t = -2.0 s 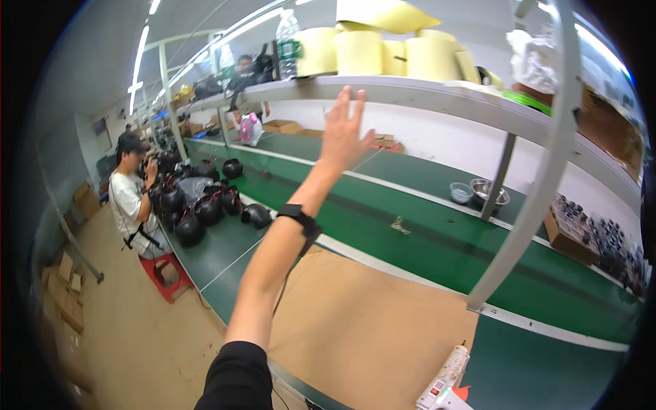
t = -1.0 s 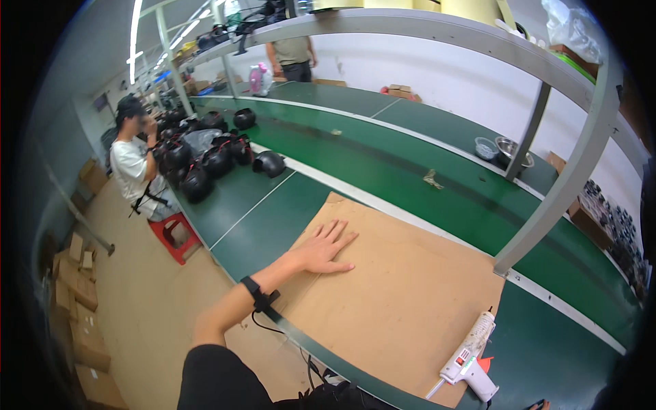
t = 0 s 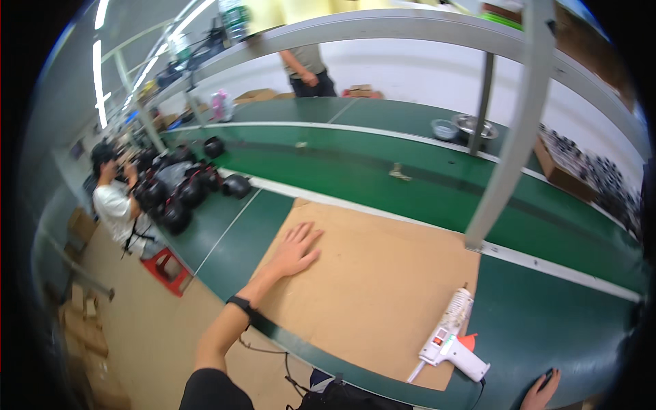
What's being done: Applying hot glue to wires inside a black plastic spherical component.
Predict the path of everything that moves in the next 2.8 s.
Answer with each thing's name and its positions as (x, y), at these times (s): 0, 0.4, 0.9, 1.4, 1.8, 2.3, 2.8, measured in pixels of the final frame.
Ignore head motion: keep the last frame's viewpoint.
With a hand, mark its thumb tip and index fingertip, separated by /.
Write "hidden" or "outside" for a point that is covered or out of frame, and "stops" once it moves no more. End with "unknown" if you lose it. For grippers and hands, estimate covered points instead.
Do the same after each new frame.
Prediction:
left hand: (318, 252)/(320, 230) (315, 306)/(321, 285) (392, 391)/(406, 358) (400, 388)/(398, 373) (395, 387)/(372, 382) (391, 400)/(367, 389) (394, 405)/(371, 392)
right hand: (545, 380)/(556, 370) outside/(543, 372) (495, 387)/(442, 351) (483, 396)/(434, 355) (473, 403)/(421, 363) (473, 406)/(420, 368) (477, 404)/(432, 366)

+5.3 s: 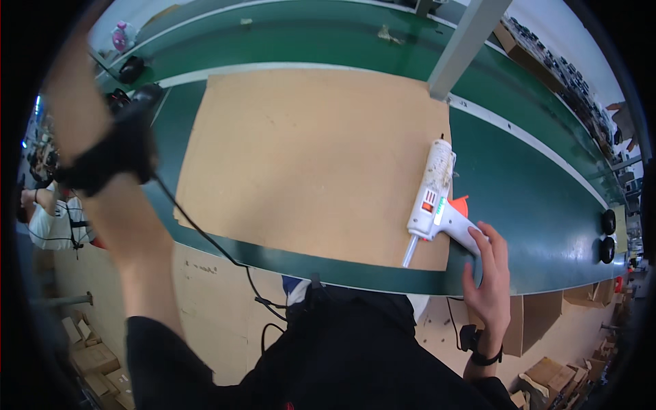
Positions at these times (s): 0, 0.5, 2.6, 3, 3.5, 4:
white hot glue gun: (434, 202) (438, 205) (434, 94) (425, 102) (437, 102) (453, 80)
right hand: (475, 267)/(475, 234) (466, 254)/(467, 211) (433, 123)/(430, 110) (431, 132)/(427, 123) (443, 136)/(442, 122) (450, 113)/(447, 103)

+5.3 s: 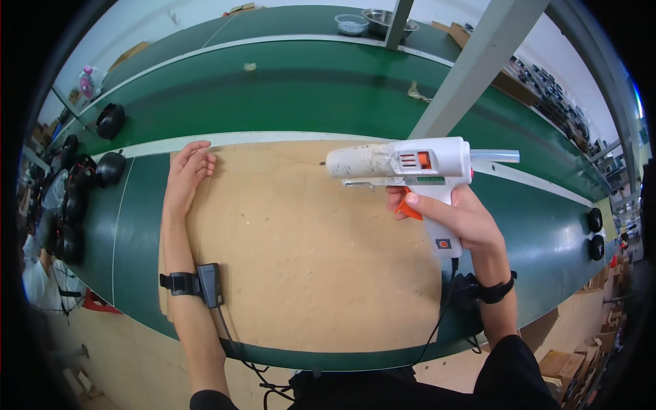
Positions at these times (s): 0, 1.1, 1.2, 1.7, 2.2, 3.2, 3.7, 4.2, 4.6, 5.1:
white hot glue gun: (420, 166) (414, 166) (415, 164) (405, 174) (406, 177) (332, 148) (230, 81) (220, 80) (244, 110) (219, 146)
left hand: (203, 150)/(210, 143) (204, 151)/(212, 144) (203, 150)/(212, 144) (203, 149)/(212, 144) (204, 149)/(212, 144) (346, 204)/(349, 172) (241, 161)/(268, 124) (228, 160)/(256, 125) (230, 186)/(258, 147) (212, 192)/(225, 179)
right hand: (406, 199)/(394, 180) (398, 194)/(392, 192) (399, 187)/(394, 185) (394, 192)/(384, 189) (407, 214)/(382, 213) (373, 258)/(377, 194) (380, 311)/(383, 292) (379, 313)/(381, 293) (386, 325)/(389, 306) (397, 332)/(390, 310)

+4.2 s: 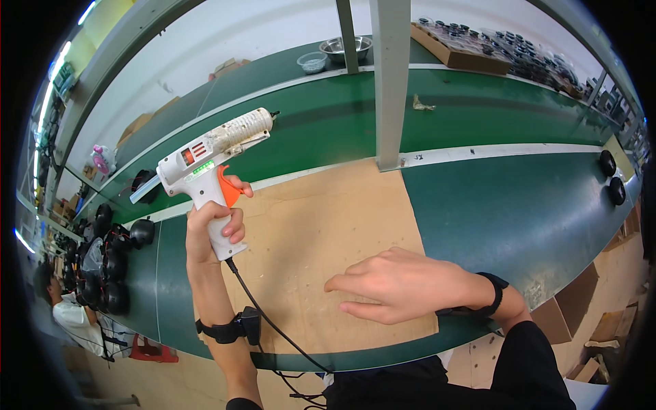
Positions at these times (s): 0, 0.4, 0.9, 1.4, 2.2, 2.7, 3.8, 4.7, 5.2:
white hot glue gun: (203, 159) (224, 176) (218, 202) (213, 221) (215, 228) (187, 249) (351, 172) (355, 188) (342, 193)
left hand: (222, 212)/(237, 183) (226, 228)/(242, 198) (219, 235)/(230, 225) (216, 257)/(225, 247) (217, 261)/(226, 248) (188, 278)/(196, 270) (356, 252)/(336, 197) (184, 231)/(188, 232) (184, 230)/(189, 230)
right hand: (350, 306)/(354, 291) (362, 317)/(366, 302) (376, 323)/(368, 305) (395, 326)/(406, 318) (396, 331)/(407, 322) (391, 333)/(391, 317) (353, 185)/(337, 181) (360, 196)/(354, 211) (340, 215)/(348, 212)

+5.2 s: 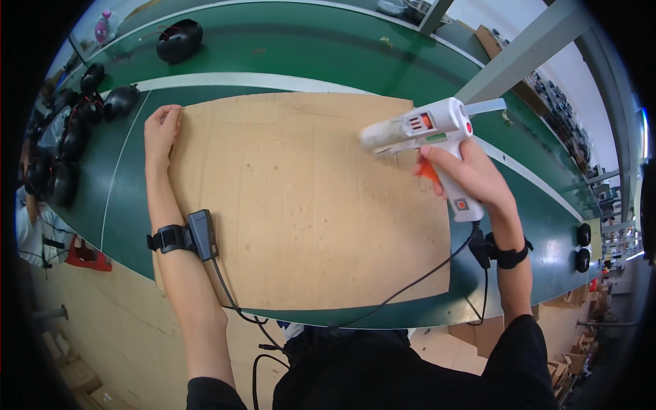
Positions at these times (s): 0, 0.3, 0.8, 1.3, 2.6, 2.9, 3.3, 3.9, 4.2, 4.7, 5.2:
white hot glue gun: (430, 131) (489, 115) (492, 122) (496, 121) (451, 127) (445, 131) (455, 138) (453, 151) (451, 178) (498, 143) (460, 183)
brown cardboard sheet: (302, 200) (309, 200) (304, 204) (306, 206) (308, 204) (311, 210) (310, 209) (319, 201) stops
left hand: (178, 106)/(182, 108) (186, 105)/(190, 108) (175, 113)/(179, 114) (175, 113)/(179, 114) (274, 115)/(281, 100) (293, 110)/(295, 100) (293, 106)/(292, 95) (306, 91)/(305, 82) (297, 85)/(296, 79) (309, 87)/(308, 82) (320, 84)/(323, 75)
right hand: (424, 151)/(419, 152) (486, 134)/(463, 134) (498, 148)/(485, 148) (507, 156)/(493, 156) (441, 142)/(433, 138) (434, 150)/(427, 145) (443, 158)/(436, 151) (445, 184)/(450, 160) (456, 210)/(459, 181) (488, 161)/(476, 157) (489, 197)/(487, 171)

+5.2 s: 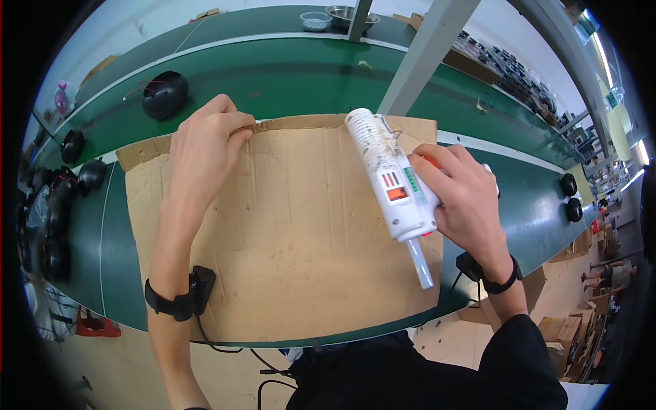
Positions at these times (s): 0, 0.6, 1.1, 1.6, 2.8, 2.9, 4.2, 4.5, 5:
white hot glue gun: (397, 184) (439, 140) (473, 182) (457, 211) (503, 283) (502, 284) (494, 307) (500, 306) (499, 303)
black plastic sphere with wires: (165, 95) (165, 95) (165, 95) (165, 95) (165, 95) (165, 95) (398, 273) stops
left hand: (243, 132)/(244, 122) (241, 136)/(242, 130) (243, 150)/(245, 121) (163, 119)/(126, 106) (342, 341)/(309, 273) (338, 340)/(303, 275) (396, 215)/(379, 229) (396, 220)/(373, 231) (387, 217)/(366, 227)
right hand: (433, 188)/(420, 165) (425, 163)/(416, 154) (459, 209)/(448, 189) (453, 237)/(429, 225) (485, 306)/(477, 290) (486, 307)/(478, 291) (470, 350)/(480, 307) (480, 350)/(484, 306) (484, 340)/(480, 306)

